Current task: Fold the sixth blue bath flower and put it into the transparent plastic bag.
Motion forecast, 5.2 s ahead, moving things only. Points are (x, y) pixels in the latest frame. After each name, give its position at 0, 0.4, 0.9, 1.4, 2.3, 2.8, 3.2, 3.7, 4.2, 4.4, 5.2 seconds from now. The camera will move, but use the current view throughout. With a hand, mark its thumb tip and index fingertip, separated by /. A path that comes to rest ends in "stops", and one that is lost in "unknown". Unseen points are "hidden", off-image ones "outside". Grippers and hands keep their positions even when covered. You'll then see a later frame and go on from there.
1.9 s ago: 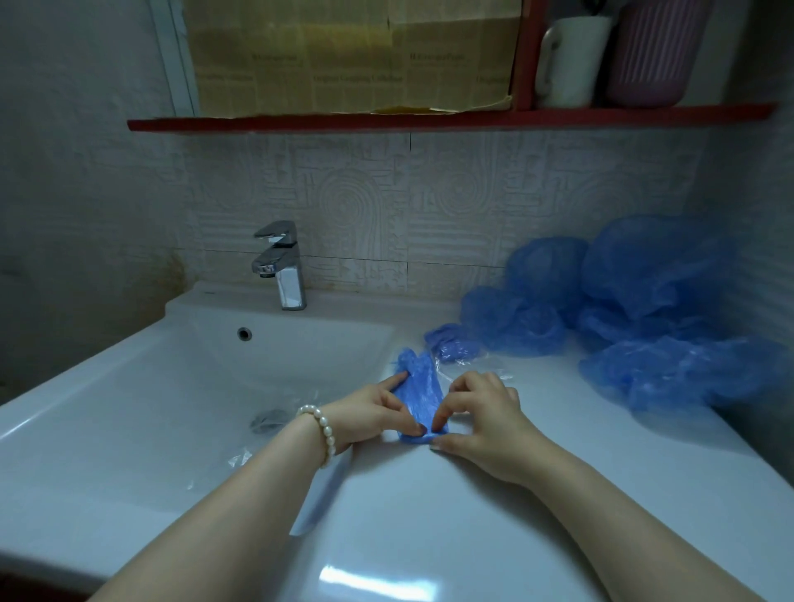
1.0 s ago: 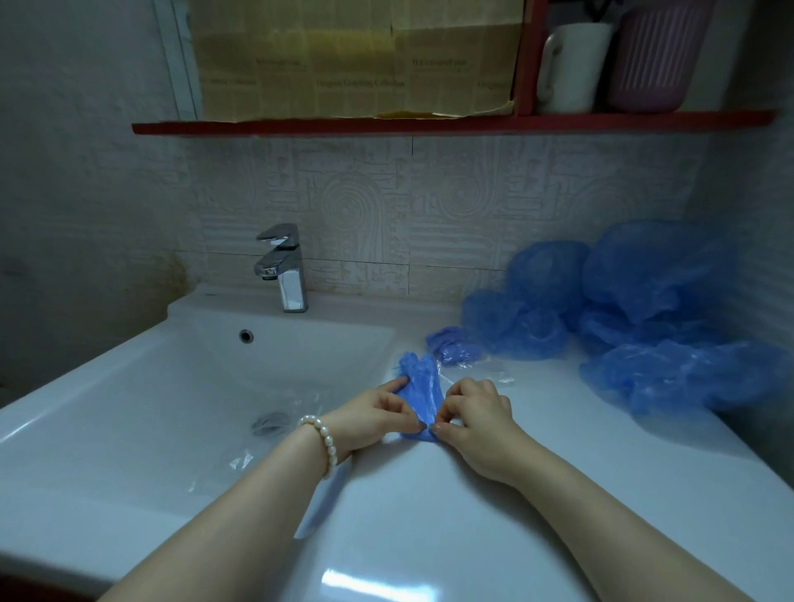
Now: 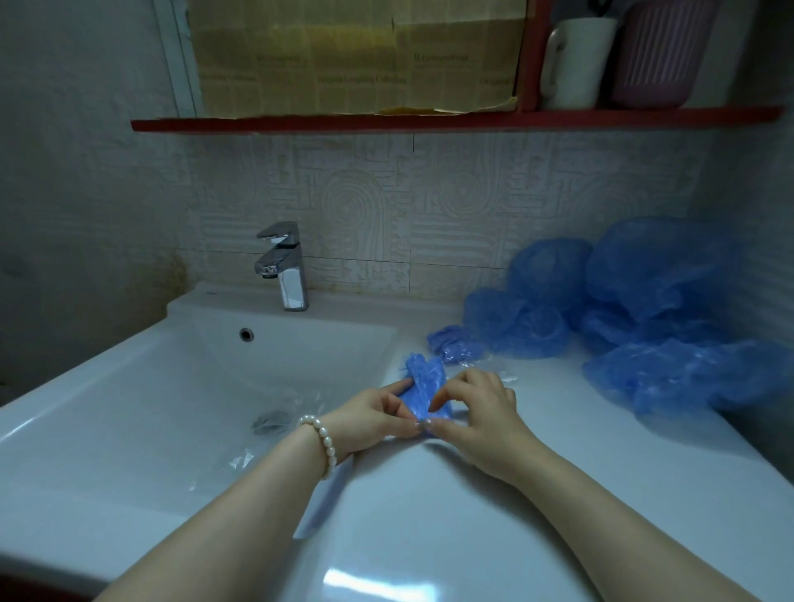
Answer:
small folded blue plastic shower cap: (426, 391) (426, 395) (427, 394) (425, 392) (428, 396) (430, 406) (427, 412) (432, 417) (436, 425) (435, 425) (476, 388)
left hand: (419, 431)/(413, 434) (424, 437)/(425, 427) (431, 434)/(428, 419) (435, 429)/(427, 413) (432, 411)/(422, 429) (439, 415)/(434, 414) (442, 424)/(429, 419) (424, 404)/(419, 411) (424, 400)/(419, 413) (440, 412)/(423, 415) (472, 394)/(476, 413)
right hand: (420, 410)/(427, 404) (431, 397)/(431, 407) (430, 401)/(431, 410) (426, 402)/(429, 405) (431, 410)/(438, 412) (439, 413)/(445, 428) (438, 408)/(437, 417) (432, 412)/(431, 402) (436, 423)/(432, 405) (435, 410)/(430, 404) (464, 381)/(469, 389)

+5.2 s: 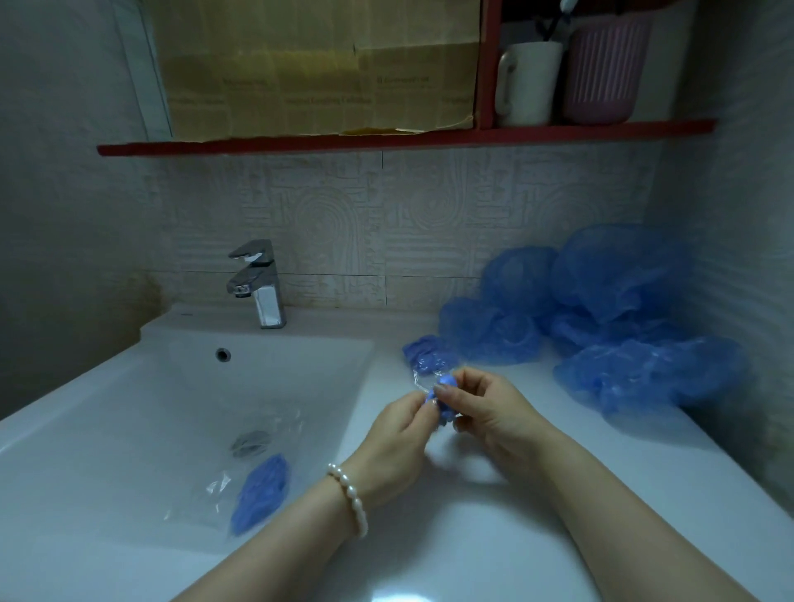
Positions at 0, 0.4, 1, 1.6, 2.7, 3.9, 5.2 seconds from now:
small folded blue plastic shower cap: (444, 397) (450, 376) (464, 370) (527, 354) (471, 374) (468, 351) (479, 432)
clear zip bag with rolled blue caps: (429, 357) (429, 357) (429, 357) (430, 355) (461, 376) (462, 367) (459, 469)
left hand: (440, 404)/(446, 422) (452, 363)/(447, 390) (491, 389)/(466, 350) (469, 386)/(452, 389) (445, 366)/(447, 367) (453, 337)/(457, 336) (455, 389)/(459, 391)
right hand: (431, 391)/(437, 399) (447, 371)/(435, 380) (470, 364)/(466, 373) (537, 348)/(537, 360) (474, 370)/(477, 385) (503, 345)/(491, 341) (472, 380)/(475, 405)

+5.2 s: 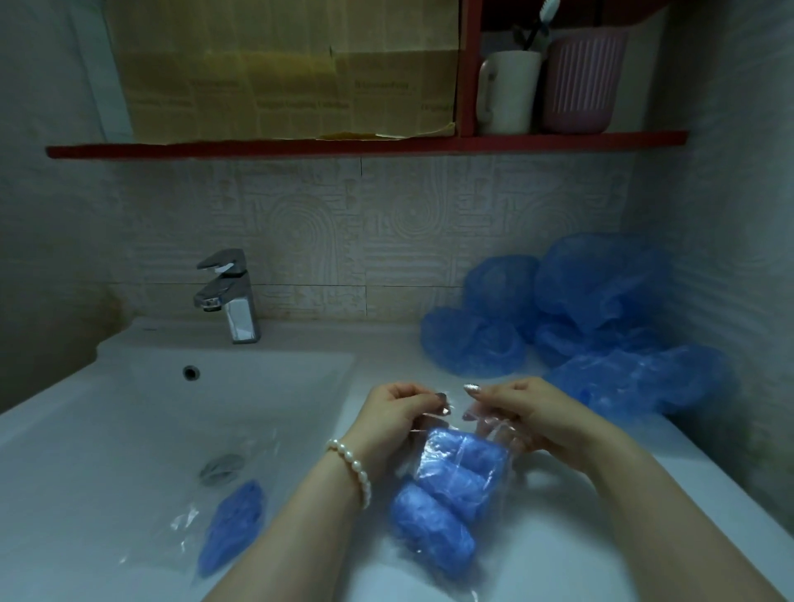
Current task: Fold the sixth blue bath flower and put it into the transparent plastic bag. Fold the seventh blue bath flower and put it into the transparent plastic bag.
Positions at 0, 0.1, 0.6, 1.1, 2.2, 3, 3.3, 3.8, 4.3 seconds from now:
small folded blue plastic shower cap: (469, 451) (477, 465) (471, 465) (466, 460) (439, 427) (436, 326) (423, 417) hidden hidden
clear zip bag with rolled blue caps: (450, 494) (455, 507) (448, 509) (443, 503) (425, 463) (421, 303) (415, 401) (398, 363) (383, 359)
loose blue plastic shower cap: (473, 341) (473, 341) (473, 341) (473, 341) (473, 341) (473, 341) (473, 341) (473, 341) (448, 335)
left hand: (443, 406)/(447, 409) (451, 420)/(456, 420) (443, 425)/(445, 422) (450, 415)/(447, 420) (410, 390)/(413, 401) (399, 335)/(407, 344) (389, 380)/(372, 368) (419, 403)/(416, 376) (406, 381)/(370, 351)
right hand: (461, 396)/(464, 423) (462, 410)/(465, 435) (452, 420)/(458, 431) (444, 415)/(452, 425) (465, 401)/(475, 421) (480, 352)/(473, 341) (484, 388)/(463, 362) (458, 395)/(462, 379) (472, 368)/(477, 365)

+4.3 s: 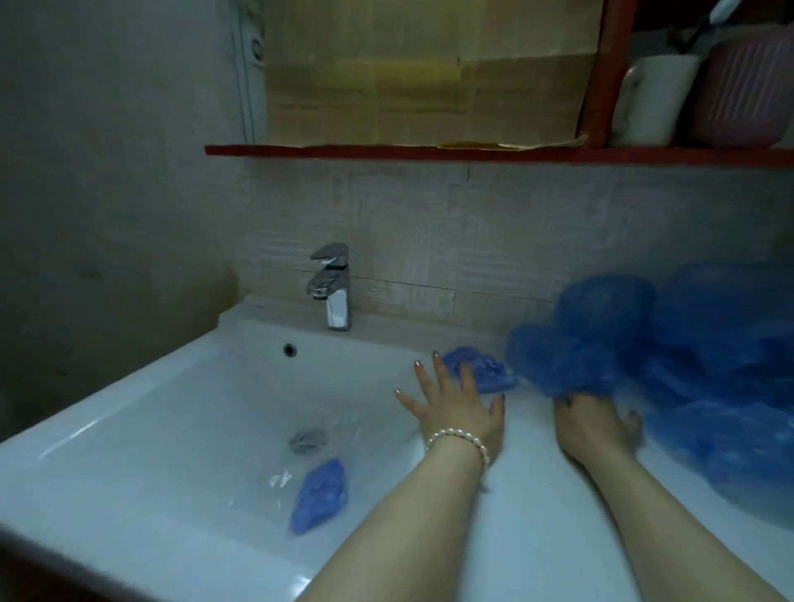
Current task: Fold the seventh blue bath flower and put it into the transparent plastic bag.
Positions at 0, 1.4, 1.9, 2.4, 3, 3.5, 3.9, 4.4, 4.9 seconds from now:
clear zip bag with rolled blue caps: (479, 370) (498, 365) stops
loose blue plastic shower cap: (564, 361) hidden (602, 344) (634, 368) (582, 371) (555, 383) (559, 428) (604, 459) (562, 430)
empty clear plastic bag: (283, 475) hidden (343, 343) (528, 402) hidden hidden hidden hidden hidden

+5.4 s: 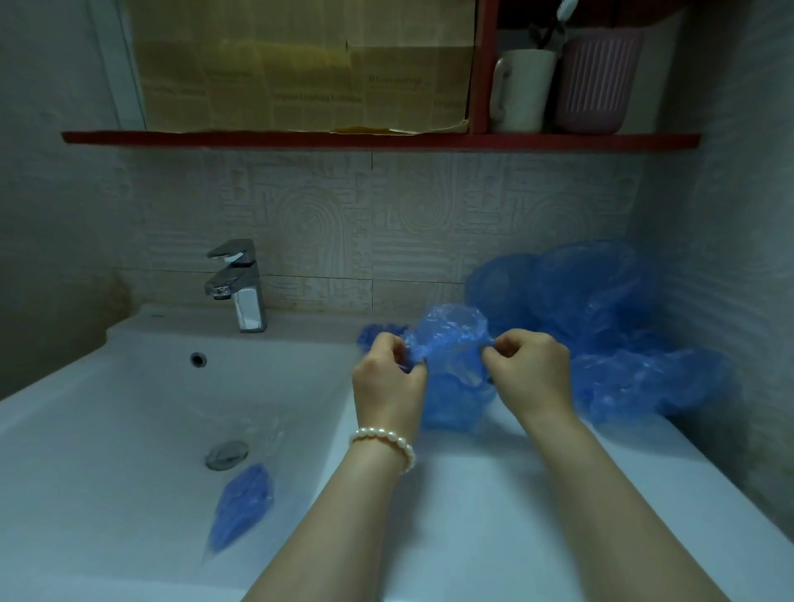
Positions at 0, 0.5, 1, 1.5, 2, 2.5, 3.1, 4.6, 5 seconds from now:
loose blue plastic shower cap: (449, 366) (454, 390) (445, 304) (464, 289) (409, 411) (411, 478) (413, 480) (411, 481) (398, 468)
left hand: (420, 358)/(412, 353) (391, 365)/(403, 366) (334, 261)/(338, 264) (326, 275)/(329, 284) (373, 456)/(375, 456) (470, 396)/(474, 400) (503, 529)/(454, 420) (407, 511)/(366, 406) (388, 435)/(394, 404)
right hand: (487, 345)/(490, 360) (522, 357)/(530, 362) (562, 277)/(565, 306) (573, 278)/(575, 324) (478, 427)/(491, 431) (471, 425)/(472, 426) (460, 410)/(453, 405) (402, 437)/(393, 381) (465, 503)/(449, 482)

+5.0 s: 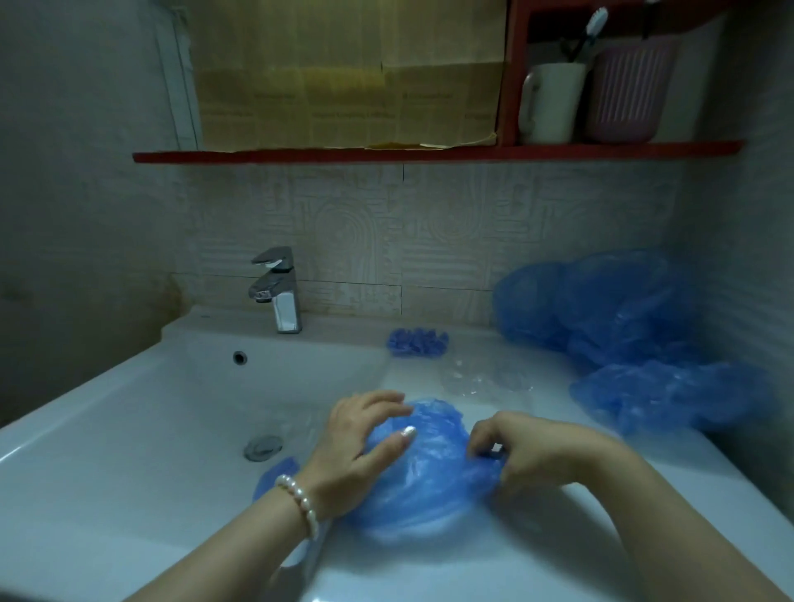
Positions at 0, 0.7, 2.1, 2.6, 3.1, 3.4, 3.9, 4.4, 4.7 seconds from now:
loose blue plastic shower cap: (422, 465) (432, 454) (435, 372) (427, 441) (435, 449) (428, 454) (435, 464) stops
left hand: (413, 432)/(420, 406) (388, 427)/(387, 458) (425, 353)/(421, 359) (416, 442)/(405, 464) (419, 447)/(388, 462) (415, 414)/(393, 397) (443, 431)/(435, 422) (402, 445)/(434, 455) (417, 458)/(433, 478)
right hand: (486, 504)/(471, 483) (468, 408)/(464, 428) (476, 368)/(487, 315) (463, 445)/(475, 455) (464, 447)/(482, 447) (466, 453)/(482, 444) (472, 461)/(456, 427) (487, 459)/(453, 446) (487, 450)/(475, 454)

